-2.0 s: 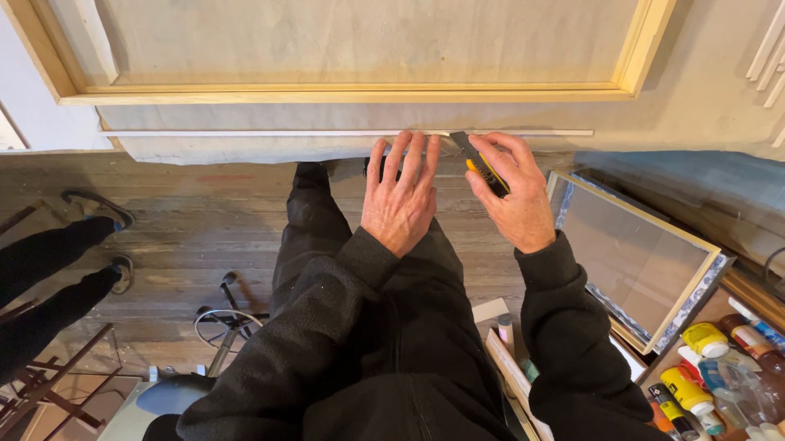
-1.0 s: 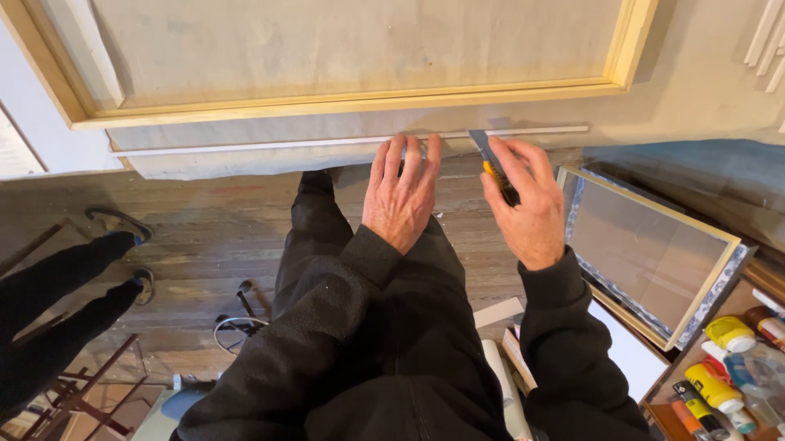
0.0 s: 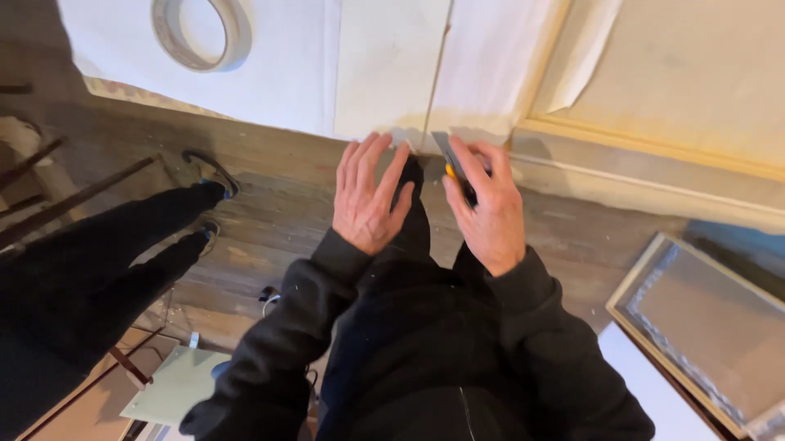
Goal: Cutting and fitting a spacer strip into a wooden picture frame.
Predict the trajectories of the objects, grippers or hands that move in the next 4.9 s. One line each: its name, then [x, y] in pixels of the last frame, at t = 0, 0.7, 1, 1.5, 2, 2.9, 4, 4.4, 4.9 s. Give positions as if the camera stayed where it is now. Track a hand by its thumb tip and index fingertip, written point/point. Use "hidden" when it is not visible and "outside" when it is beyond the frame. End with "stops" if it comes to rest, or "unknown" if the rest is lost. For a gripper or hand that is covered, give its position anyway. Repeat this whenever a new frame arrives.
yellow and black utility knife: [457, 173] [430, 158] [430, 156] [430, 157] [420, 158] [758, 296] [761, 247] stops
left hand: [414, 178]/[409, 145] [418, 172]/[415, 121] [418, 173]/[413, 121] [414, 170]/[404, 117] [404, 173]/[394, 123] [651, 269]/[692, 237] [662, 240]/[720, 205] stops
right hand: [445, 176]/[450, 138] [415, 157]/[419, 117] [414, 156]/[414, 115] [416, 155]/[415, 115] [408, 160]/[404, 118] [737, 288]/[772, 260] [749, 247]/[772, 217] stops

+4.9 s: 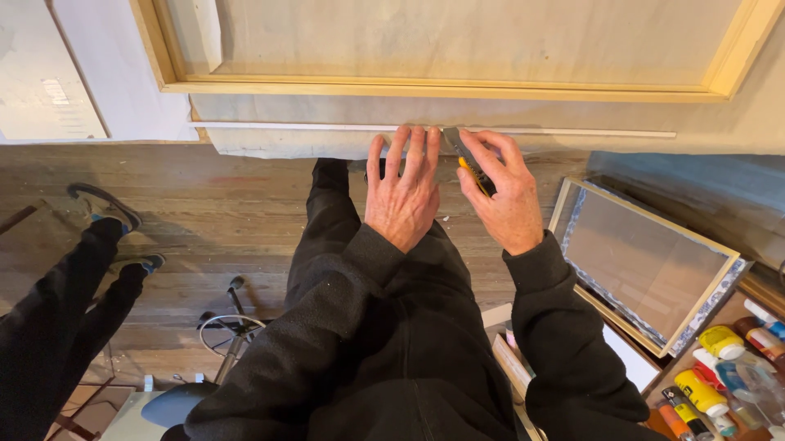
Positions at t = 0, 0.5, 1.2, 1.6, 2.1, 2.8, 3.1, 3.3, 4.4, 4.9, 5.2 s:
yellow and black utility knife: [471, 165] [651, 171] [773, 102] stops
left hand: [428, 180]/[435, 130] [441, 169]/[449, 132] [503, 202]/[517, 144] [492, 197]/[509, 138] [491, 196]/[511, 139] [478, 200]/[510, 135] [474, 198]/[505, 136] [473, 197]/[503, 137] [400, 191]/[407, 137] [398, 189]/[410, 149] [412, 189]/[419, 156]
right hand: [459, 167]/[459, 131] [643, 156]/[669, 132] [702, 138]/[697, 135] [641, 130]/[637, 132] [648, 135]/[639, 137] [546, 127]/[545, 126] [538, 129]/[538, 132] [537, 127]/[535, 131] [439, 127]/[442, 129] [371, 130]/[370, 126] [335, 125]/[340, 123]

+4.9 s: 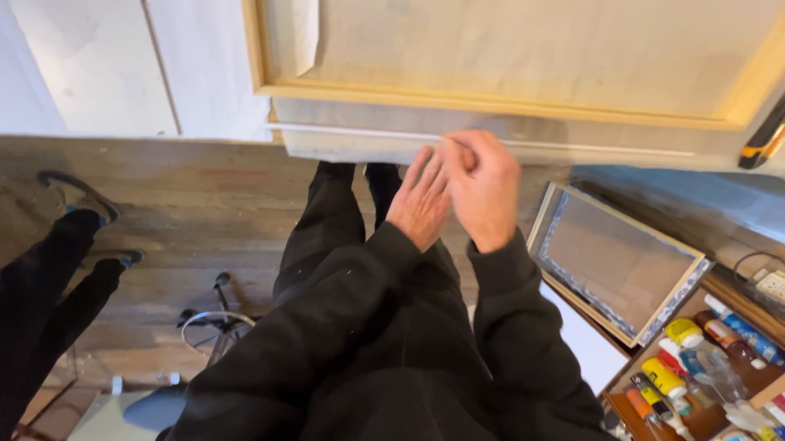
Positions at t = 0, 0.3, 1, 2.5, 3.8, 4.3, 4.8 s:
long thin white spacer strip: [481, 142] [481, 142] [481, 142] [481, 142] [478, 141] [769, 271] outside
left hand: [442, 195]/[462, 158] [452, 195]/[462, 164] [428, 170]/[445, 158] [402, 193]/[396, 168] [582, 146]/[595, 141] [764, 304]/outside outside
right hand: [451, 143]/[448, 139] [415, 136]/[415, 134] [374, 143]/[378, 138] [328, 137]/[327, 137] [626, 192]/[618, 189] outside outside

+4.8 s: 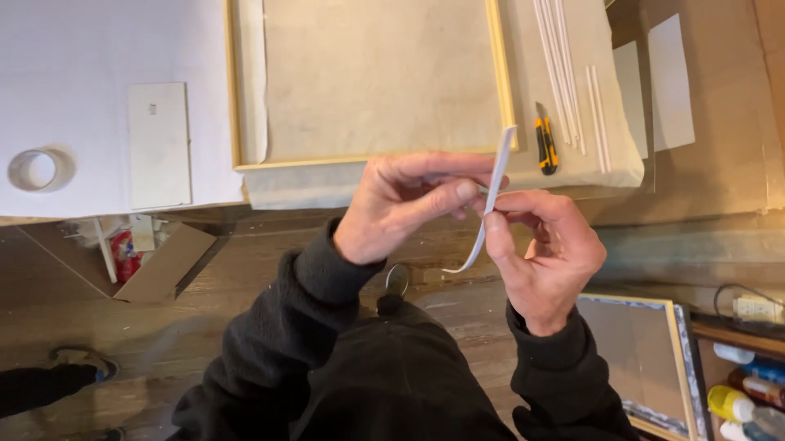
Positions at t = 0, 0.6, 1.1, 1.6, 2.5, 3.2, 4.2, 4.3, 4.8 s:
long thin white spacer strip: [487, 217] [415, 320] [459, 304] [478, 304] [460, 309] [454, 322] [441, 313] [436, 313] [402, 296]
left hand: [470, 187]/[485, 164] [378, 323]/[389, 311] [437, 323]/[444, 315] [466, 328]/[476, 318] [444, 307]/[451, 295] [437, 311]/[443, 299] [421, 302]/[428, 291] [418, 299]/[424, 287] [355, 262]/[364, 251]
right hand: [480, 212]/[500, 201] [400, 328]/[424, 330] [452, 315]/[470, 319] [474, 321]/[497, 323] [456, 321]/[491, 356] [447, 336]/[477, 361] [443, 320]/[449, 322] [436, 310]/[437, 313] [450, 313]/[434, 305]

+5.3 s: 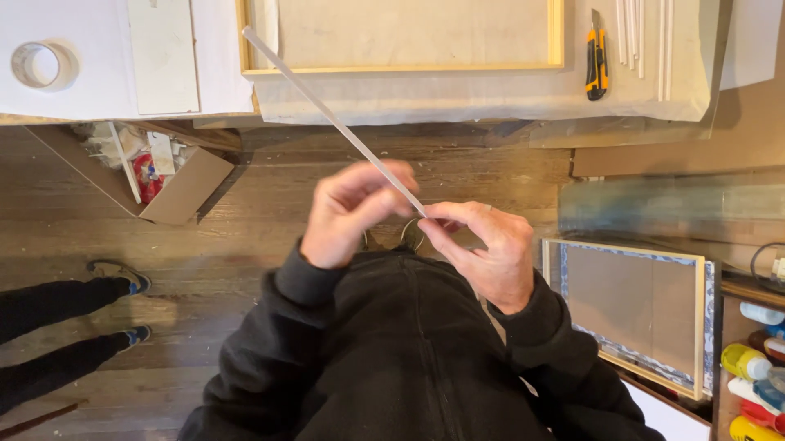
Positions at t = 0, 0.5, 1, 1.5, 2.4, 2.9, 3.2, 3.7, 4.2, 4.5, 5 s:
long thin white spacer strip: [392, 180] [383, 170] [387, 162] [383, 162] [341, 171] [361, 183] [368, 178] stops
left hand: [389, 185]/[396, 166] [404, 203]/[415, 197] [413, 208]/[424, 202] [409, 207]/[422, 203] [321, 164]/[335, 152] [400, 219]/[406, 210] [401, 221]/[410, 208] [408, 228]/[415, 216] [407, 225]/[414, 213] [403, 223]/[412, 210] [395, 213]/[404, 199]
right hand: [426, 220]/[428, 211] [418, 216]/[440, 241] [422, 216]/[449, 247] [423, 223]/[443, 248] [423, 249]/[422, 225] [417, 234]/[432, 238] [416, 241]/[443, 261] [420, 242]/[447, 269] [423, 247]/[438, 262] [427, 241]/[424, 239] [429, 230]/[428, 233]

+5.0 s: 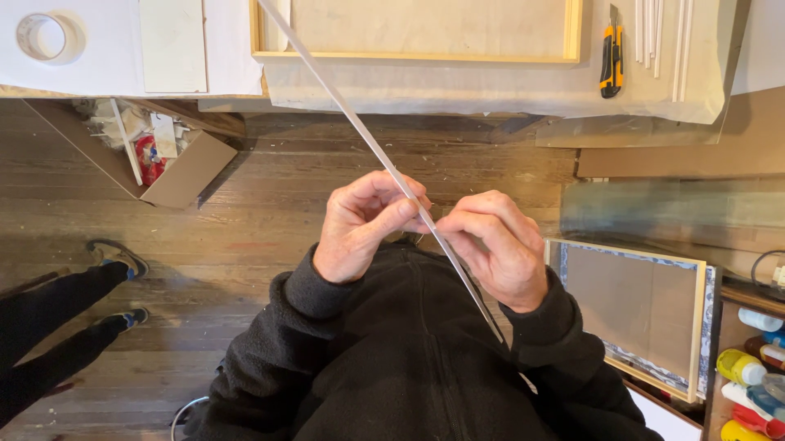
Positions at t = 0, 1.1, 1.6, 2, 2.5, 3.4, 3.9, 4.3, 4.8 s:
long thin white spacer strip: [389, 164] [368, 164] [374, 159] [372, 159] [372, 162] [368, 160] [319, 154] [317, 155] [341, 168]
left hand: [410, 200]/[418, 186] [395, 197]/[407, 171] [402, 200]/[417, 171] [404, 200]/[420, 172] [408, 207]/[423, 178] [396, 194]/[411, 163] [327, 161]/[335, 127] [325, 165]/[333, 120] [397, 213]/[406, 191]
right hand: [444, 218]/[444, 221] [427, 231]/[445, 240] [428, 226]/[444, 246] [429, 232]/[450, 248] [429, 232]/[447, 248] [429, 224]/[430, 217] [460, 229]/[452, 225] [441, 243]/[439, 237] [435, 237]/[442, 252]

